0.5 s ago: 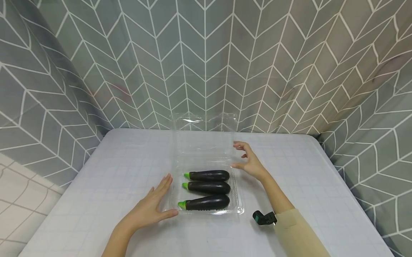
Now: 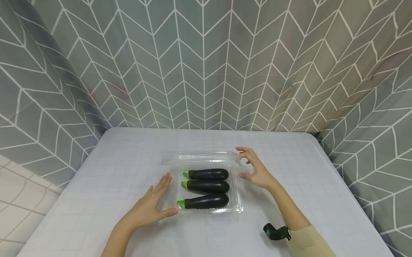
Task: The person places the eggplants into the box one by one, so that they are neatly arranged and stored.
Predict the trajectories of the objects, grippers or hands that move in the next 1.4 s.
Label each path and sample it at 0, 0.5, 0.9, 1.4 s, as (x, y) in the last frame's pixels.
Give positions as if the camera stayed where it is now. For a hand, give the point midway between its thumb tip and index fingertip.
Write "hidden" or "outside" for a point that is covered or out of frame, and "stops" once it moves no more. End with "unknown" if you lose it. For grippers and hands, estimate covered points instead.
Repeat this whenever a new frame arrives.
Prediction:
clear plastic clamshell box lid: (202, 156) (203, 175) (203, 184) (203, 184)
left hand: (172, 195) (169, 197) (155, 207) (162, 216)
right hand: (238, 169) (246, 194) (247, 202) (248, 206)

